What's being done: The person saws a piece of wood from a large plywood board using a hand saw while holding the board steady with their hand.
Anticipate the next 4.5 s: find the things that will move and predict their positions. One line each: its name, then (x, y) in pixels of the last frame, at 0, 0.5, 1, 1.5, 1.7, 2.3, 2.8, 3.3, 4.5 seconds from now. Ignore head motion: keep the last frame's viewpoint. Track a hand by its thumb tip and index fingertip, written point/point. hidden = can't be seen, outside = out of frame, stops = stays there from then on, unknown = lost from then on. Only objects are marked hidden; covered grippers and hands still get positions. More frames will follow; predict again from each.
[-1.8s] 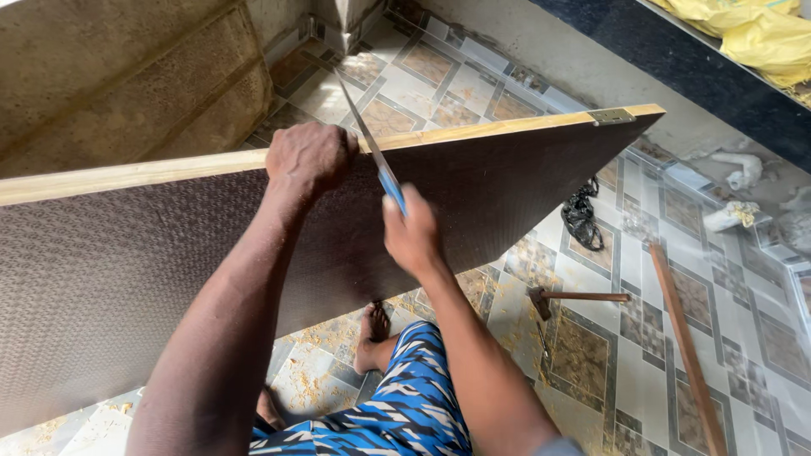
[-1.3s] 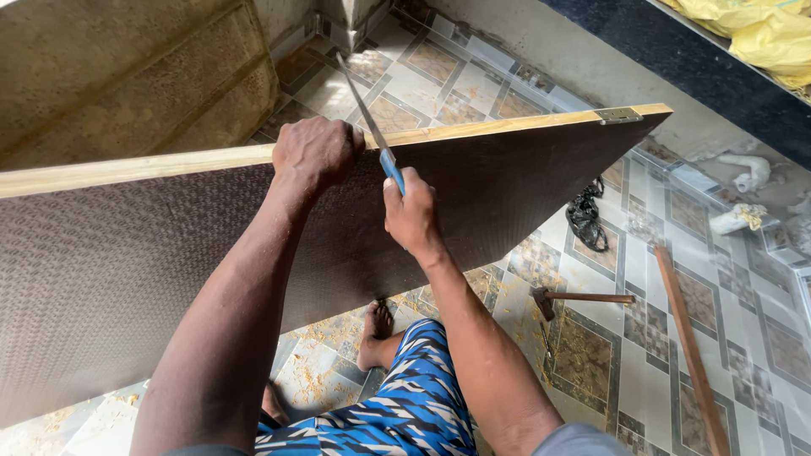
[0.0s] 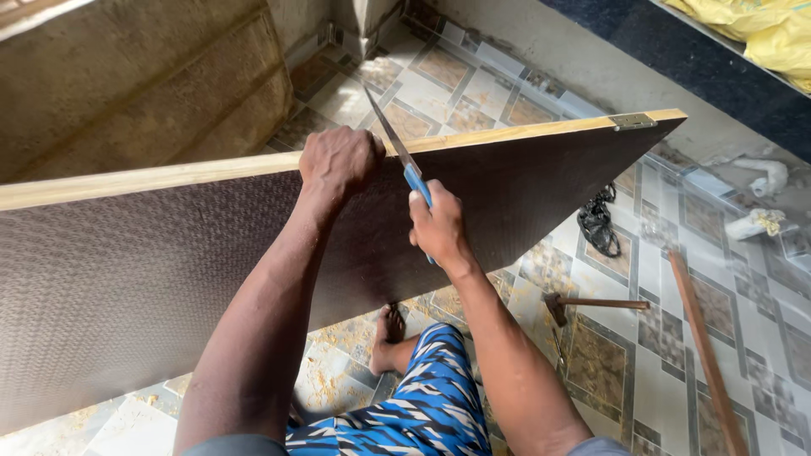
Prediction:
blue-handled hand saw: (400, 151) (402, 155) (424, 201) (463, 152) (456, 197) (422, 207) (434, 231) (537, 298) hidden
left hand: (364, 139)/(355, 158) (366, 145)/(352, 167) (368, 138)/(354, 161) (373, 132)/(349, 161) (389, 136)/(359, 162) (388, 139)/(358, 162) (388, 133)/(358, 156) (380, 122)/(351, 151) (566, 198)/(532, 193)
right hand: (412, 198)/(420, 213) (415, 205)/(417, 219) (439, 250)/(436, 259) (468, 221)/(461, 222) (460, 249)/(454, 240) (431, 259)/(428, 257) (454, 291)/(452, 297) (549, 370)/(544, 354) (501, 383)/(528, 358)

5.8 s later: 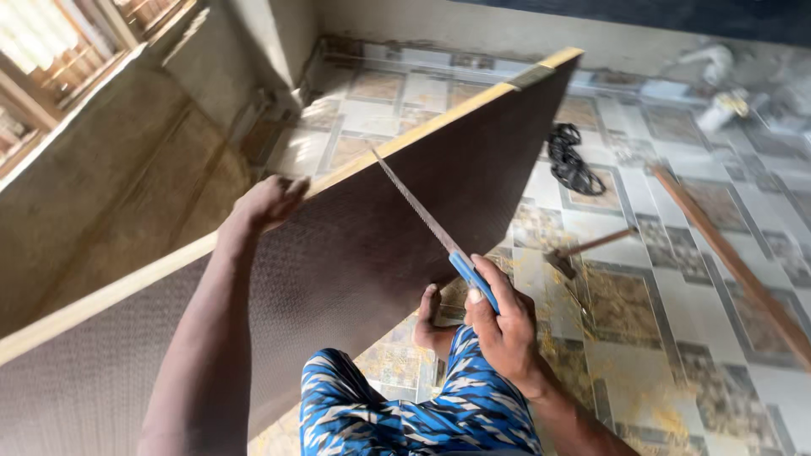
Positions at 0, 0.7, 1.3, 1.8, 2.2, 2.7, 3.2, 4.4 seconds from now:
blue-handled hand saw: (436, 229) (235, 271) (212, 256) (240, 260) (208, 254) (248, 266) (287, 280) (246, 265)
left hand: (307, 181)/(297, 201) (199, 255)/(198, 284) (202, 251)/(194, 290) (194, 250)/(192, 294) (188, 257)/(186, 303) (176, 259)/(182, 296) (178, 259)/(175, 298) (184, 258)/(185, 295)
right hand: (466, 293)/(465, 259) (287, 294)/(265, 267) (271, 283)/(281, 292) (307, 291)/(312, 298) (276, 283)/(286, 289) (310, 290)/(314, 290) (350, 304)/(346, 305) (301, 283)/(312, 289)

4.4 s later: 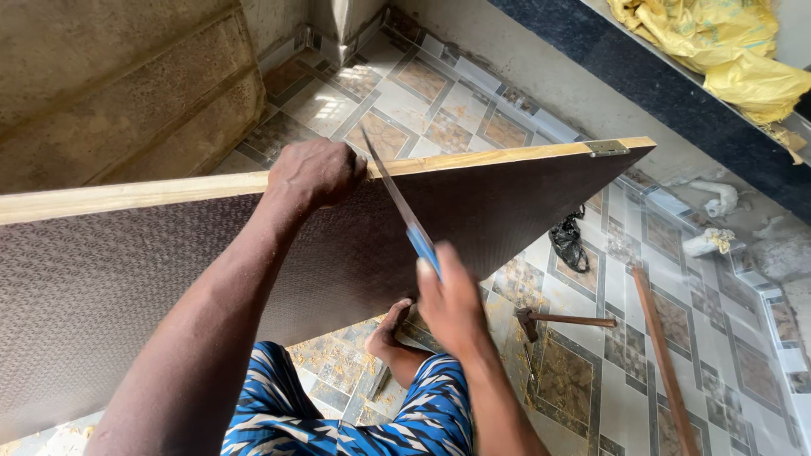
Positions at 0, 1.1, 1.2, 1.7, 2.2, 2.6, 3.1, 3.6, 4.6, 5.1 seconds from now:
blue-handled hand saw: (402, 206) (393, 189) (412, 240) (408, 235) (395, 208) (450, 215) (401, 221) (418, 251) (406, 221) (389, 196)
right hand: (422, 261)/(423, 274) (412, 250)/(413, 263) (431, 305)/(428, 306) (423, 299)/(424, 310) (406, 269)/(409, 284) (460, 288)/(456, 283) (418, 280)/(416, 289) (436, 311)/(429, 311) (420, 284)/(419, 286) (400, 251)/(399, 264)

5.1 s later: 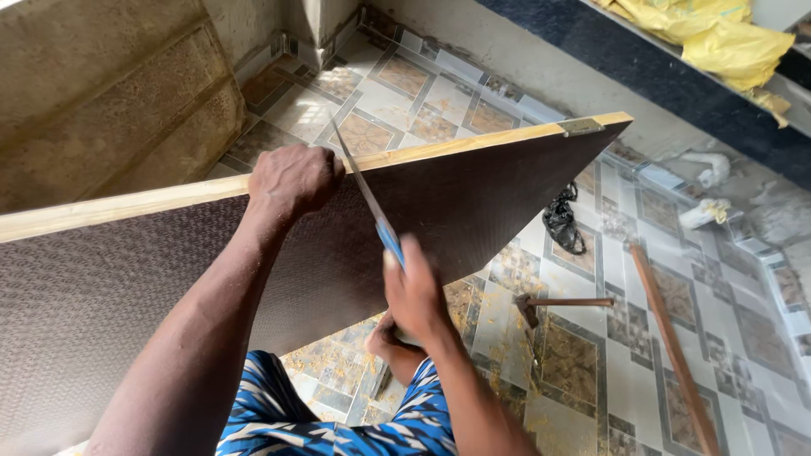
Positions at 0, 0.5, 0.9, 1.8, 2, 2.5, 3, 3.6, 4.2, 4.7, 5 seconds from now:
blue-handled hand saw: (371, 200) (357, 164) (373, 186) (361, 167) (411, 254) (409, 243) (389, 210) (391, 212) (390, 202) (546, 210) (438, 241)
left hand: (334, 153)/(312, 184) (328, 158)/(313, 180) (327, 158)/(319, 174) (336, 161)/(328, 171) (333, 158)/(323, 183) (331, 159)/(321, 181) (344, 164)/(326, 192) (339, 158)/(323, 179) (343, 161)/(333, 182) (343, 158)/(325, 189) (356, 155)/(326, 183)
right hand: (387, 255)/(387, 267) (374, 218)/(384, 233) (390, 237)/(394, 253) (384, 226)/(389, 241) (433, 320)/(427, 312) (431, 302)/(426, 306) (409, 264)/(415, 277) (411, 275)/(414, 289) (408, 260)/(416, 273) (534, 337)/(522, 327) (456, 314)/(456, 291)

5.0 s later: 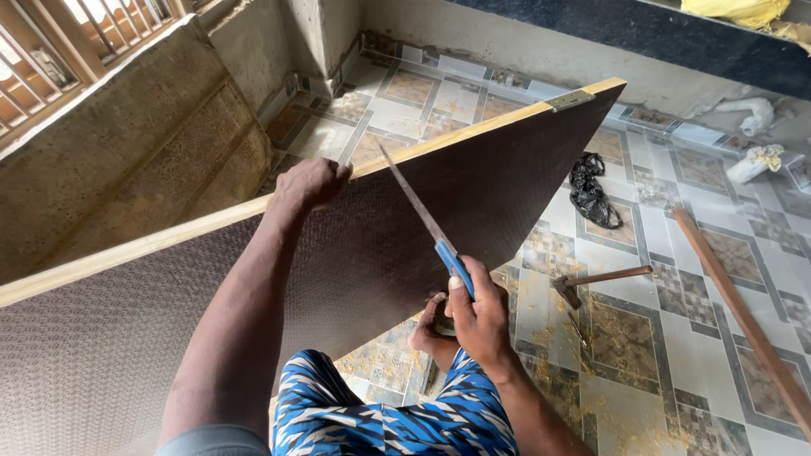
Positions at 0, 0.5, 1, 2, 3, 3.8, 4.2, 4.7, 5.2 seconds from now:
blue-handled hand saw: (427, 219) (397, 229) (377, 207) (370, 183) (361, 172) (357, 171) (364, 176) (353, 166) (372, 189)
left hand: (351, 164)/(331, 193) (345, 161)/(327, 190) (344, 161)/(327, 187) (357, 166)/(335, 188) (359, 169)/(338, 190) (339, 170)/(325, 197) (340, 172)/(329, 196) (343, 179)/(329, 196) (336, 167)/(323, 193)
right hand: (453, 279)/(451, 260) (424, 284)/(422, 274) (403, 249)/(402, 261) (394, 223)/(397, 236) (379, 215)/(384, 229) (376, 210)/(382, 222) (385, 214)/(389, 228) (375, 207)/(381, 219) (396, 233)/(402, 241)

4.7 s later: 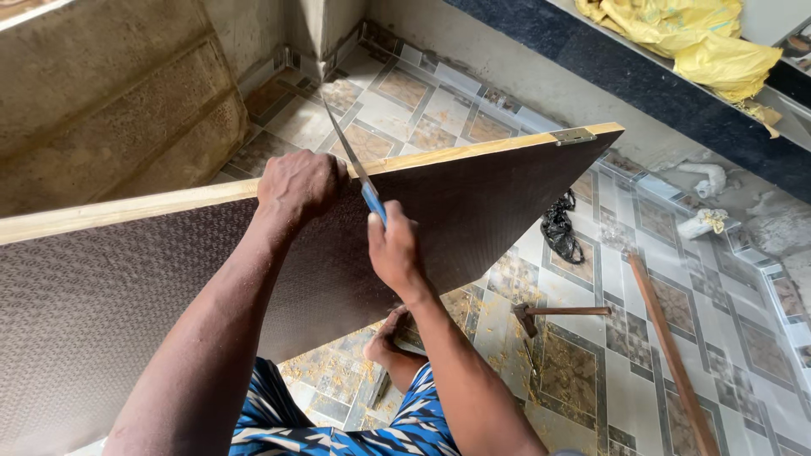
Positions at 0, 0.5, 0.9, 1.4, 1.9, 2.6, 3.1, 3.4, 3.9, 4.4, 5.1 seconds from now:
blue-handled hand saw: (355, 162) (372, 191) (365, 175) (391, 230) (401, 238) (383, 210) (396, 244) (475, 248) (399, 243) (415, 252) (356, 158)
left hand: (339, 172)/(319, 188) (333, 157)/(313, 183) (333, 162)/(311, 186) (331, 152)/(314, 174) (332, 148)/(317, 170) (337, 158)/(312, 183) (337, 151)/(315, 181) (338, 149)/(316, 181) (355, 158)/(319, 187) (362, 159)/(326, 184) (357, 160)/(317, 186)
right hand: (371, 211)/(376, 226) (390, 245)/(395, 255) (385, 231)/(387, 236) (419, 288)/(416, 288) (419, 287)/(418, 288) (405, 267)/(406, 279) (420, 312)/(419, 322) (489, 326)/(480, 327) (421, 305)/(420, 302) (439, 315)/(430, 298) (372, 215)/(372, 225)

